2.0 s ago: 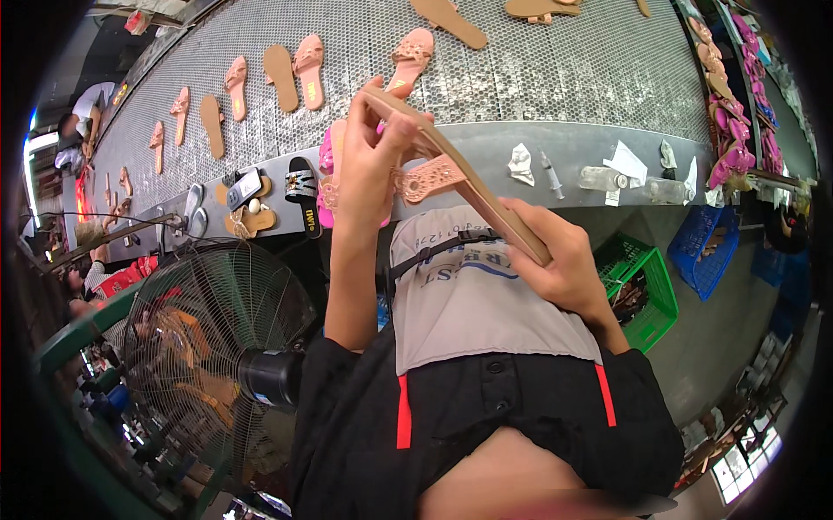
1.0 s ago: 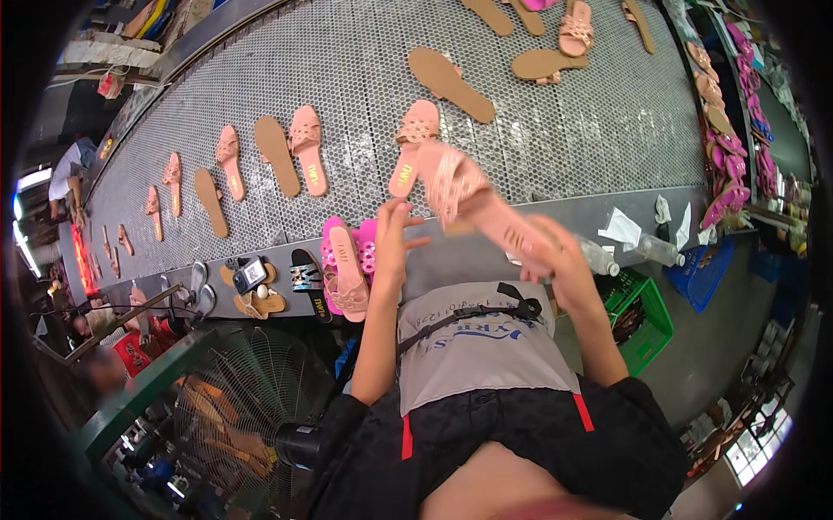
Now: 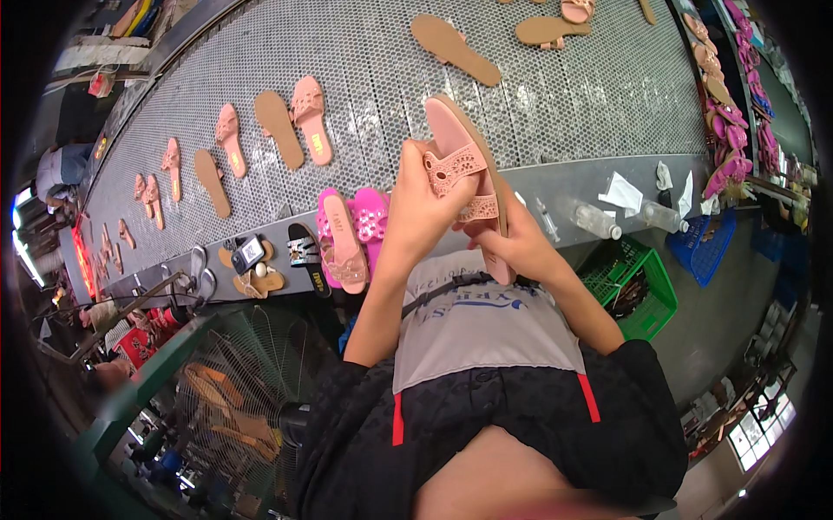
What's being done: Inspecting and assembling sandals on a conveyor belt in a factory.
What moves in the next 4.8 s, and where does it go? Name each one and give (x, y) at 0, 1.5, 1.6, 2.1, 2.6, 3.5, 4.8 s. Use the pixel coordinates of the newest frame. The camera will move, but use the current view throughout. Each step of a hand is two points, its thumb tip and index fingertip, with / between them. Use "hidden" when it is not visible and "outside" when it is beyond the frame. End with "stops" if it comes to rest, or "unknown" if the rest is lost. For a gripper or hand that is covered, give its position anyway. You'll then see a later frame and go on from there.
pale pink sandal: (469, 186) (429, 269) (432, 267) (429, 250) (432, 248) (457, 229) outside
pale pink sandal: (311, 118) (311, 118) (311, 118) (311, 118) (311, 118) (311, 118) (337, 101)
left hand: (468, 179)/(440, 159) (398, 305)/(344, 227) (403, 309)/(349, 229) (393, 300)/(349, 224) (399, 304)/(350, 223) (414, 337)/(402, 263) (365, 74)/(349, 61)
right hand: (475, 228)/(474, 170) (460, 351)/(461, 327) (463, 348)/(462, 326) (506, 327)/(511, 314) (481, 323)/(468, 326) (445, 364)/(445, 278) (511, 209)/(511, 229)

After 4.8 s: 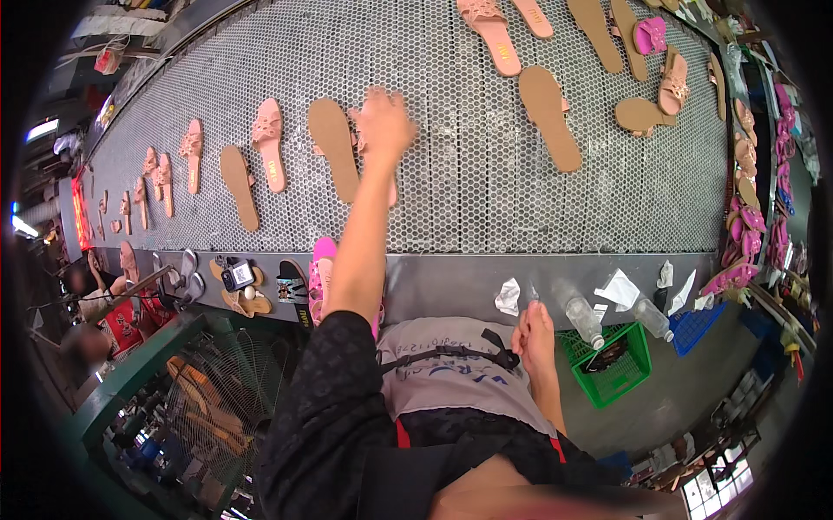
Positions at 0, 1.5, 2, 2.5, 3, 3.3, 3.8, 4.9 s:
pale pink sandal: (381, 149) (443, 369) (476, 380) (467, 302) (658, 115) (683, 94) (574, 67) (553, 83)
pale pink sandal with tan sole: (549, 117) (549, 117) (549, 117) (549, 117) (549, 117) (549, 117) (549, 117) (485, 67)
pale pink sandal with tan sole: (646, 114) (646, 114) (646, 114) (646, 114) (646, 114) (646, 114) (583, 157) (527, 47)
pale pink sandal with tan sole: (595, 31) (595, 31) (595, 31) (595, 31) (595, 31) (595, 31) (544, 9) outside
pale pink sandal with tan sole: (629, 39) (629, 39) (629, 39) (629, 39) (629, 39) (629, 39) (572, 24) outside
magenta sandal: (649, 35) (649, 35) (649, 35) (649, 35) (649, 35) (649, 35) (594, 13) outside
pale pink sandal with tan sole: (717, 86) (717, 86) (717, 86) (717, 86) (717, 86) (717, 86) (646, 55) outside
left hand: (413, 122)/(398, 101) (425, 391)/(405, 377) (447, 451)/(452, 392) (444, 327)/(454, 295) (409, 265)/(413, 268) (397, 272)/(401, 277) (431, 251)/(434, 253) (456, 124)/(460, 106)
right hand: (533, 303)/(529, 321) (429, 443)/(442, 392) (479, 430)/(448, 405) (468, 377)/(460, 329) (659, 141)/(663, 134) (690, 111)/(693, 107) (582, 88)/(597, 80) (520, 104)/(532, 91)

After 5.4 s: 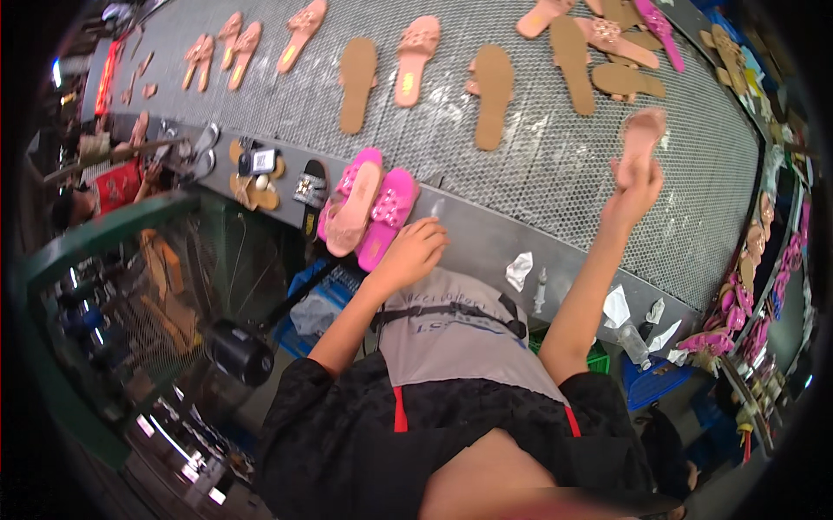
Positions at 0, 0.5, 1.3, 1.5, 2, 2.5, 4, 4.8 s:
pale pink sandal: (638, 148) (589, 45) (589, 45) (589, 45) (589, 45) (589, 45) hidden hidden
pale pink sandal: (491, 96) (491, 96) (490, 143) (497, 202) (453, 268) (385, 349) (459, 321) (450, 317)
left hand: (439, 250)/(444, 243) (463, 189)/(462, 180) (465, 187)/(473, 176) (430, 267)/(470, 238) (389, 288)/(413, 261) (337, 378)/(366, 338) (444, 295)/(454, 301) (448, 287)/(455, 288)
right hand: (643, 157)/(653, 155) (521, 224)/(523, 231) (526, 247)/(518, 261) (512, 249)/(508, 234) (436, 329)/(463, 277) (406, 378)/(415, 348) (463, 323)/(463, 316) (454, 315)/(456, 307)

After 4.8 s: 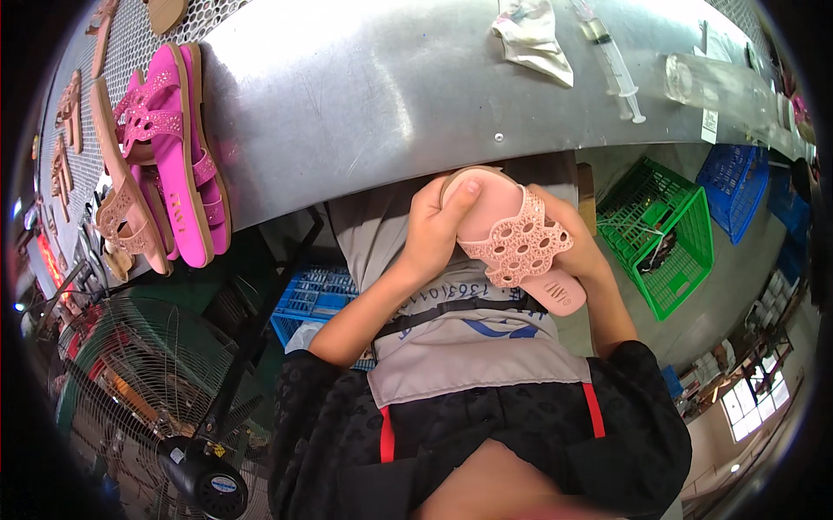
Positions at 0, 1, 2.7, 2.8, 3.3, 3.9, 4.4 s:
pale pink sandal: (515, 242) (519, 381) (451, 368) (456, 358) (427, 401) (466, 422) (532, 394)
left hand: (472, 180)/(487, 177) (477, 221)/(486, 187) (366, 233)/(365, 188) (355, 236)/(358, 174) (487, 302)/(449, 196) (380, 271)/(364, 227) (481, 311)/(482, 235)
right hand: (521, 234)/(513, 214) (514, 258)/(502, 222) (521, 301)/(508, 254) (530, 289)/(518, 249) (526, 294)/(494, 257) (589, 259)/(616, 205) (581, 314)/(485, 186)

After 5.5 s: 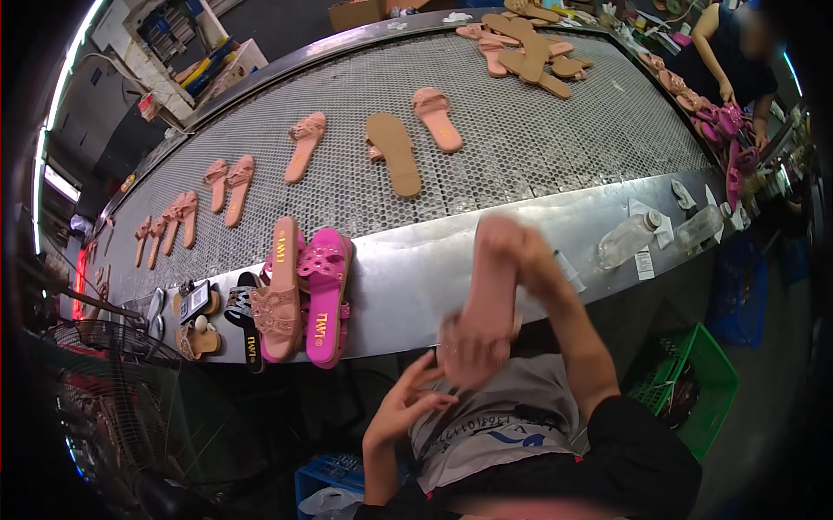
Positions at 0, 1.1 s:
pale pink sandal: (484, 302) (441, 64)
pale pink sandal: (437, 118) (459, 179)
left hand: (433, 395)/(433, 358) (440, 347)/(436, 315)
right hand: (500, 227)/(490, 230) (485, 255)/(495, 204)

